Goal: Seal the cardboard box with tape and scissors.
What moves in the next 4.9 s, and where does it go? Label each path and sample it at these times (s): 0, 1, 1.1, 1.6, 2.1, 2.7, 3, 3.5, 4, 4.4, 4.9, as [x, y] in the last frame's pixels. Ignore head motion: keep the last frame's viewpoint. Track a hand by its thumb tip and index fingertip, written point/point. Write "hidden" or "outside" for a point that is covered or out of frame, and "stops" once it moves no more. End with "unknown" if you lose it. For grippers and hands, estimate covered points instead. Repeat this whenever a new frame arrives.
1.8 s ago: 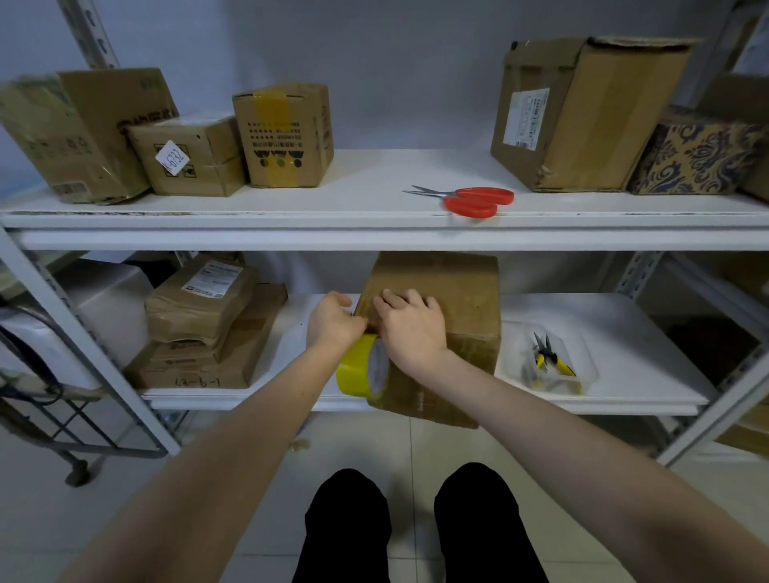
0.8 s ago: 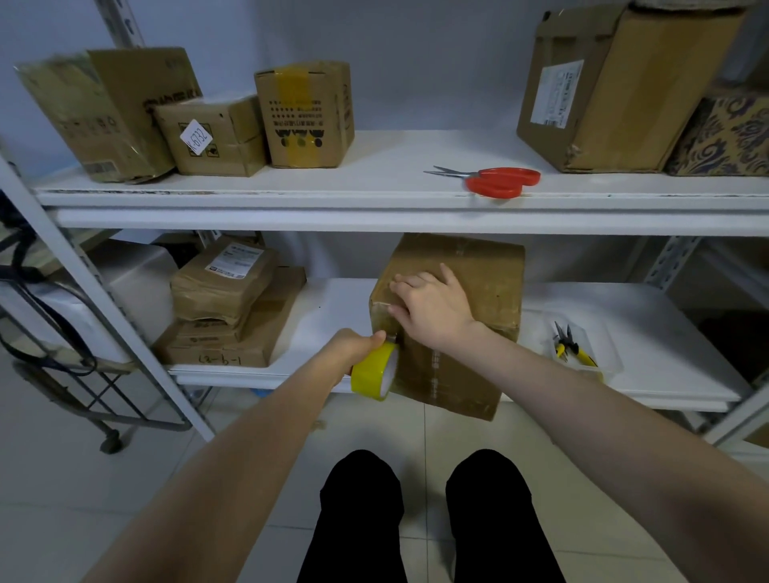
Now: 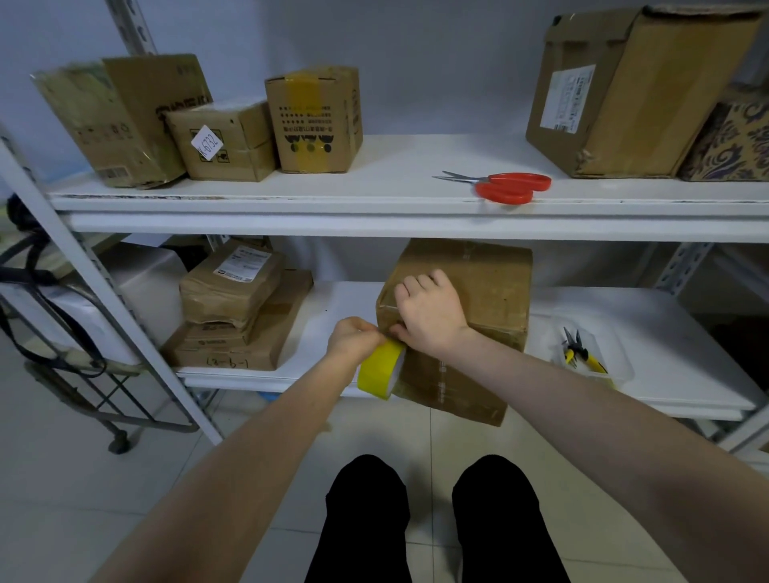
yellow tape roll: [381, 368] [383, 368] [383, 368] [383, 370] [384, 368] [389, 387] [390, 392] [390, 383] [386, 387] [371, 384] [371, 390]
red-handled scissors: [499, 185] [491, 179] [493, 179] [458, 241] [416, 301] [415, 290] [444, 318] [455, 361] [440, 357] [441, 358] [470, 369]
left hand: [384, 339]/[380, 333] [377, 325]/[378, 330] [374, 317]/[374, 319] [390, 329]/[386, 339] [397, 340]/[387, 339] [405, 341]/[398, 354] [402, 361]/[403, 357] [393, 347]/[393, 347] [403, 348]/[392, 351] [391, 349]/[378, 345] [400, 359]/[396, 358]
right hand: [393, 329]/[406, 298] [503, 172]/[517, 156] [494, 179]/[514, 185] [449, 238]/[478, 264] [399, 312]/[414, 312] [399, 303]/[412, 302] [430, 338]/[442, 334] [430, 358]/[466, 379] [419, 356]/[455, 372] [413, 361]/[455, 383] [436, 387]/[464, 368]

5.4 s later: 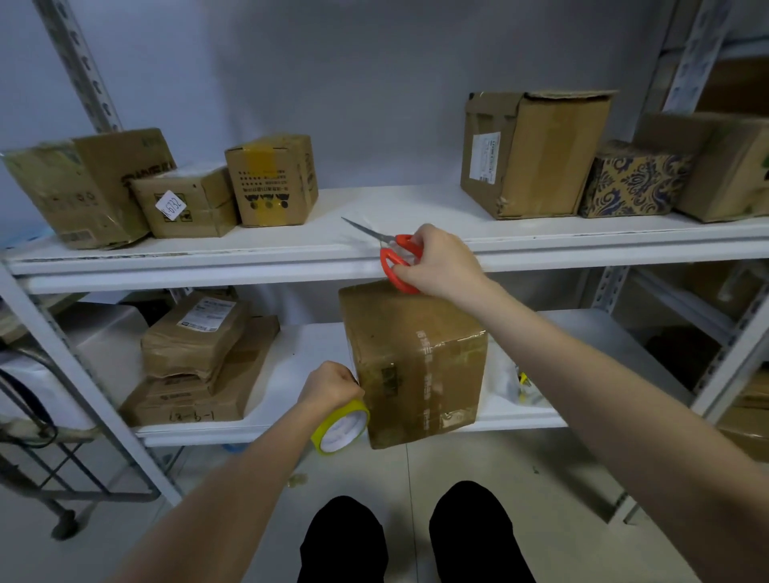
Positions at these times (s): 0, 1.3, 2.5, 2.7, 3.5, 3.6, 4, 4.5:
yellow tape roll: [340, 426] [319, 428] [364, 381] [362, 379] [417, 369] [414, 365] [403, 389] [403, 402]
red-handled scissors: [392, 250] [403, 229] stops
left hand: [361, 392]/[358, 393] [341, 395]/[336, 396] [378, 339]/[381, 342] [375, 331]/[377, 337] [423, 374]/[424, 376] [417, 372]/[419, 370] [412, 363]/[409, 381] [414, 378]/[404, 397]
right hand: [384, 263]/[410, 241] [411, 372]/[373, 339] [384, 329]/[388, 347] [378, 338]/[383, 353] [422, 312]/[424, 318] [416, 309]/[418, 314] [407, 301]/[410, 306] [396, 313]/[404, 313]

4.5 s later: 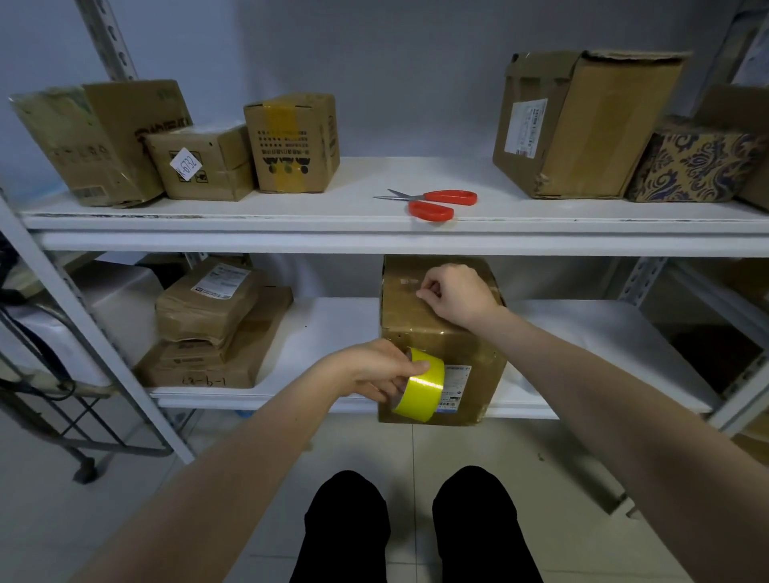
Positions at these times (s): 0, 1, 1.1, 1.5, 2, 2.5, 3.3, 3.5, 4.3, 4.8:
yellow tape roll: [418, 386] [405, 382] [405, 382] [405, 382] [364, 359] [372, 394] [381, 382] stops
red-handled scissors: [430, 202] [430, 202] [430, 202] [430, 202] [430, 202] [430, 202] [430, 202] [430, 202] [431, 208] [463, 344]
left hand: [431, 362]/[419, 380] [403, 327]/[410, 314] [395, 322]/[404, 314] [382, 321]/[388, 298] [366, 339]/[356, 361] [385, 349]/[366, 361] [394, 351]/[391, 351] [393, 347]/[390, 341] [398, 351]/[394, 348] [395, 352]/[391, 352]
right hand: [416, 292]/[424, 293] [413, 293]/[394, 281] [405, 295]/[389, 280] [423, 318]/[413, 301] [388, 330]/[399, 302] [410, 329]/[408, 296] [389, 355]/[410, 316] [393, 314]/[400, 294] [424, 214]/[456, 206] [444, 352]/[460, 359]

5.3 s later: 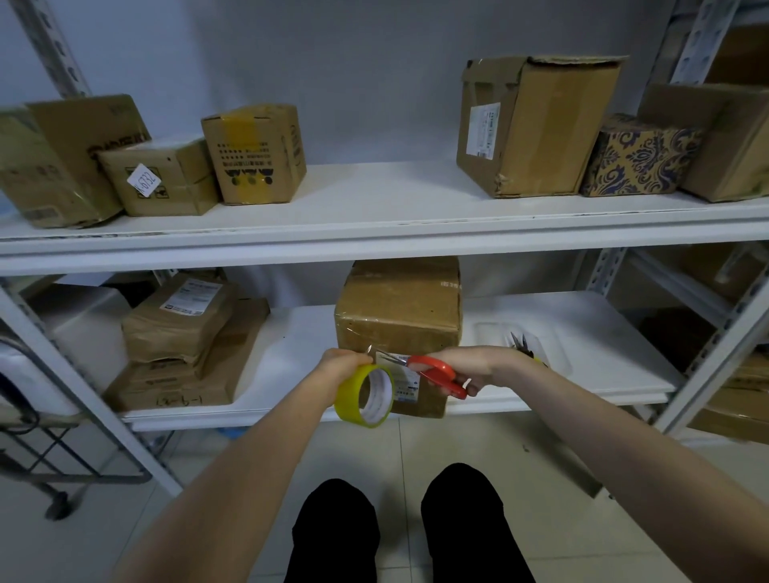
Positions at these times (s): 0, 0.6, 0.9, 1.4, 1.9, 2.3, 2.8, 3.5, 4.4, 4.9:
brown taped cardboard box: [400, 332] [400, 332] [400, 332] [400, 332] [400, 332] [403, 335] [393, 341] [396, 340] [388, 351] [383, 349]
yellow tape roll: [364, 396] [362, 396] [342, 400] [336, 399] [337, 360] [329, 379] [317, 368] [296, 381] [322, 398] [329, 378]
red-handled scissors: [425, 371] [414, 364] [417, 362] [420, 357] [412, 206] [423, 207] stops
left hand: [373, 360]/[368, 359] [372, 361]/[368, 363] [367, 367]/[359, 363] [356, 362]/[349, 363] [352, 318]/[352, 323] [346, 339]/[345, 344] [326, 324]/[324, 329] [314, 338]/[316, 340] [353, 358]/[355, 363] [345, 336]/[350, 340]
right hand: [409, 366]/[432, 383] [396, 361]/[423, 377] [396, 359]/[426, 377] [411, 364]/[426, 380] [411, 195]/[432, 207] [365, 332]/[372, 297] [423, 323]/[392, 310] [440, 336]/[413, 312] [416, 364]/[425, 346] [362, 333]/[369, 318]

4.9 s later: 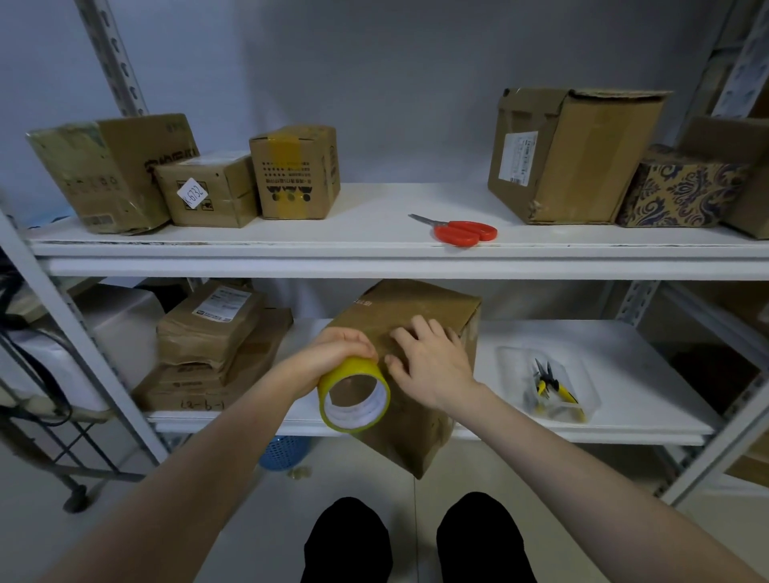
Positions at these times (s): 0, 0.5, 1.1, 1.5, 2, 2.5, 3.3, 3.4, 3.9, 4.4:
yellow tape roll: [353, 394] [350, 379] [374, 419] [398, 374] [363, 397] [371, 406] stops
left hand: [372, 353]/[377, 358] [363, 338]/[366, 340] [376, 365]/[387, 379] [417, 359]/[410, 374] [391, 366]/[388, 383] [396, 372]/[387, 369] [387, 346]/[405, 339] [386, 347]/[406, 338] [381, 355]/[406, 341] [373, 350]/[388, 330]
right hand: [389, 352]/[395, 336] [398, 332]/[395, 334] [392, 377]/[400, 392] [428, 344]/[436, 367] [422, 305]/[427, 318] [403, 309]/[413, 316] [422, 325]/[429, 307] [426, 326]/[437, 294] [404, 320]/[394, 308] [401, 348]/[411, 332]

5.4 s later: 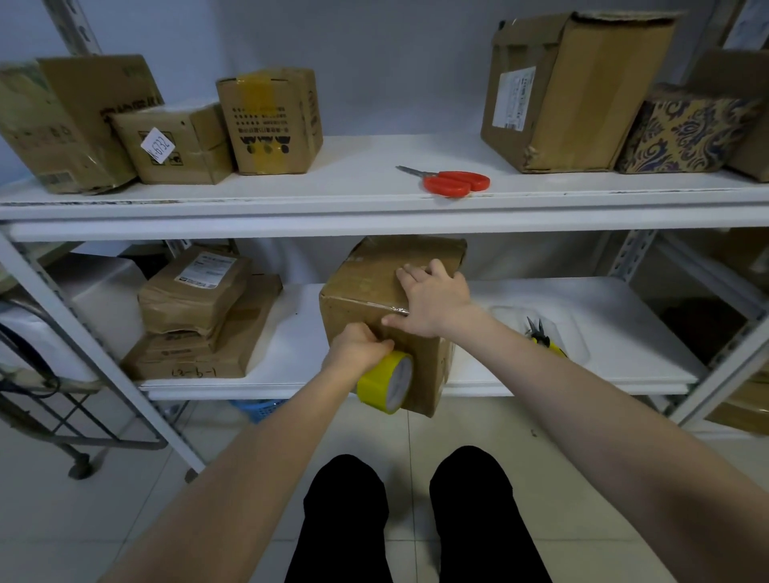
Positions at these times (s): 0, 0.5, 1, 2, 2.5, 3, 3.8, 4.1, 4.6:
yellow tape roll: [384, 380] [382, 374] [367, 384] [389, 382] stops
red-handled scissors: [447, 181] [447, 181] [447, 181] [447, 181] [447, 181] [432, 183] [485, 351] [475, 365] [446, 358]
left hand: [394, 337]/[384, 353] [398, 344]/[386, 342] [396, 349]/[383, 343] [405, 343]/[391, 350] [409, 341]/[394, 340] [405, 349]/[392, 349] [394, 338]/[390, 338] stops
right hand: [380, 315]/[399, 265] [377, 323]/[399, 262] [376, 322]/[399, 260] [391, 334]/[406, 262] [396, 269]/[394, 261] [420, 175]/[463, 180] [467, 343]/[505, 380] [453, 354]/[499, 386] [424, 350]/[466, 370]

